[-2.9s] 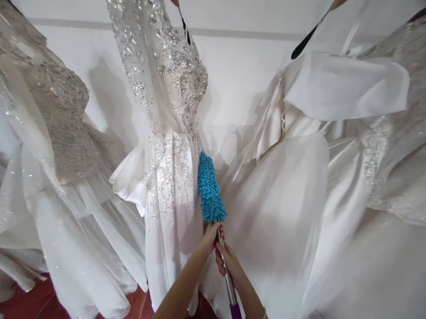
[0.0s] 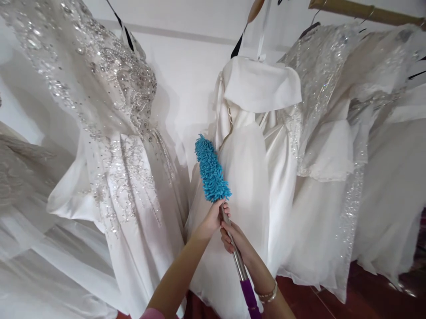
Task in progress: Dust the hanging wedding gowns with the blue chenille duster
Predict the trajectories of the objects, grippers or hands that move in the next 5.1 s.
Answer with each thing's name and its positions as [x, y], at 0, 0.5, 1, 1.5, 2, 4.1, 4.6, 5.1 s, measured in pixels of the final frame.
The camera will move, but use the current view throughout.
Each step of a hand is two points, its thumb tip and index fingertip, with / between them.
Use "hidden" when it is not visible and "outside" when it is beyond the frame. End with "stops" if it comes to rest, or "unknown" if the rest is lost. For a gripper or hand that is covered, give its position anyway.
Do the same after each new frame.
blue chenille duster: [215, 182] [210, 199] [203, 201] [211, 173] [208, 192] [199, 201] [259, 183] [309, 181]
left hand: [228, 197]/[223, 204] [223, 209]/[220, 217] unknown
right hand: [220, 221]/[221, 224] [220, 231]/[222, 236] [210, 228]/[213, 235] [220, 208]/[219, 214] [216, 221]/[216, 228] [204, 237]/[205, 240] [261, 251]/[254, 254] [327, 235]/[309, 238]

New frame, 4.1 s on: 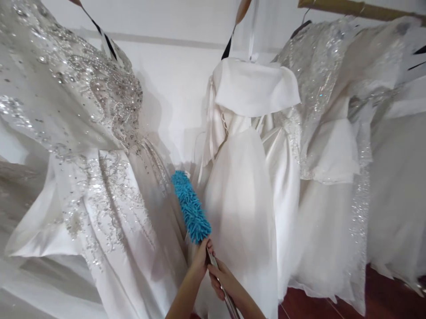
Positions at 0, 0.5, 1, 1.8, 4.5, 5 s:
blue chenille duster: [195, 218] [261, 196] [317, 190] [283, 198] [277, 184] [274, 196]
left hand: [213, 233]/[207, 244] [296, 258]/[283, 274] [366, 225]/[349, 239] unknown
right hand: [202, 264]/[204, 265] [270, 283]/[262, 283] [346, 257]/[324, 258] [304, 233]/[302, 241] [302, 220]/[287, 220] [296, 231]/[289, 236]

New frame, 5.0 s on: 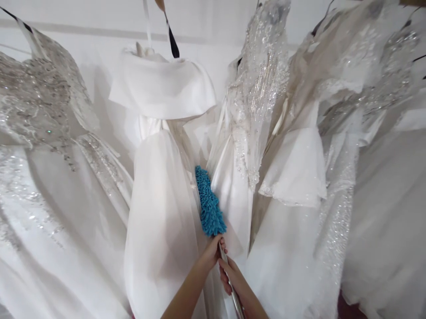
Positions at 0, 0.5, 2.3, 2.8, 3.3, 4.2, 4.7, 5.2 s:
blue chenille duster: [211, 213] [213, 210] [235, 201] [294, 205] [303, 187] [272, 172] [266, 185] [278, 166]
left hand: [226, 230]/[220, 241] [229, 225]/[223, 235] [253, 244]/[244, 257] unknown
right hand: [215, 256]/[214, 259] [218, 252]/[216, 255] [237, 271]/[234, 260] [289, 288]/[277, 286] [317, 247]/[304, 250] [280, 200]/[280, 211] [272, 207]/[275, 218] [285, 200]/[277, 203]

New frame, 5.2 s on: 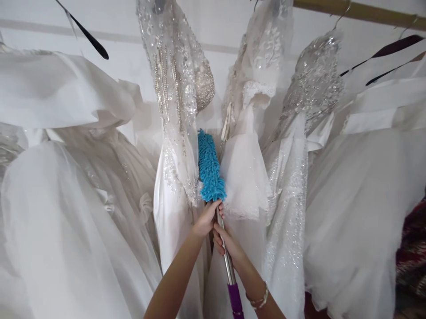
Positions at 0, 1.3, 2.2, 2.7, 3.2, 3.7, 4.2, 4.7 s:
blue chenille duster: [212, 180] [211, 192] [221, 193] [216, 200] [220, 180] [216, 201] [227, 194] [292, 190]
left hand: [225, 199]/[220, 205] [224, 209]/[219, 218] [235, 212]/[229, 218] [231, 216]/[224, 228] [235, 202]/[228, 210] [230, 219]/[223, 228] [244, 241]/[236, 254] unknown
right hand: [211, 221]/[211, 222] [211, 232]/[210, 233] [222, 233]/[225, 242] [219, 240]/[218, 243] [224, 225]/[221, 228] [218, 241]/[216, 239] [227, 262]/[224, 262] [293, 263]/[284, 264]

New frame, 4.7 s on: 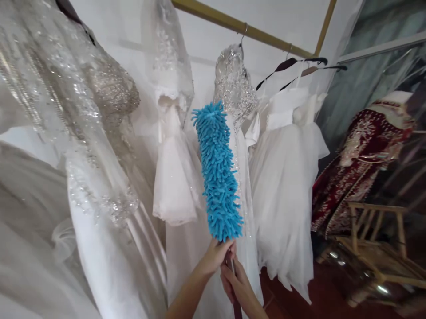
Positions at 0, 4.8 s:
blue chenille duster: [220, 188] [229, 172]
right hand: [218, 261]/[216, 263] [239, 224]/[230, 221]

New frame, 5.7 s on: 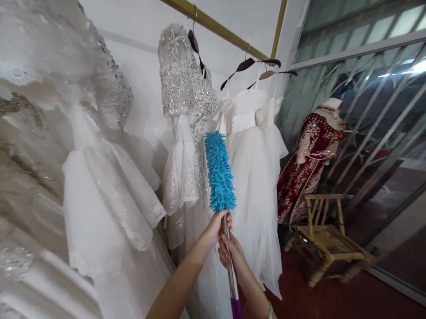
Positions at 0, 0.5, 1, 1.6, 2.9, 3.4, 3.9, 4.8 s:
blue chenille duster: [221, 185] [219, 175] [223, 188] [225, 184] [226, 196] [222, 193] [224, 211] [219, 196]
left hand: [229, 208]/[227, 219] [226, 188]/[226, 197] [233, 204]/[231, 212] [237, 200]/[234, 210] [238, 212]/[237, 221] [234, 208]/[231, 219] [237, 224]/[234, 235] [231, 213]/[228, 223]

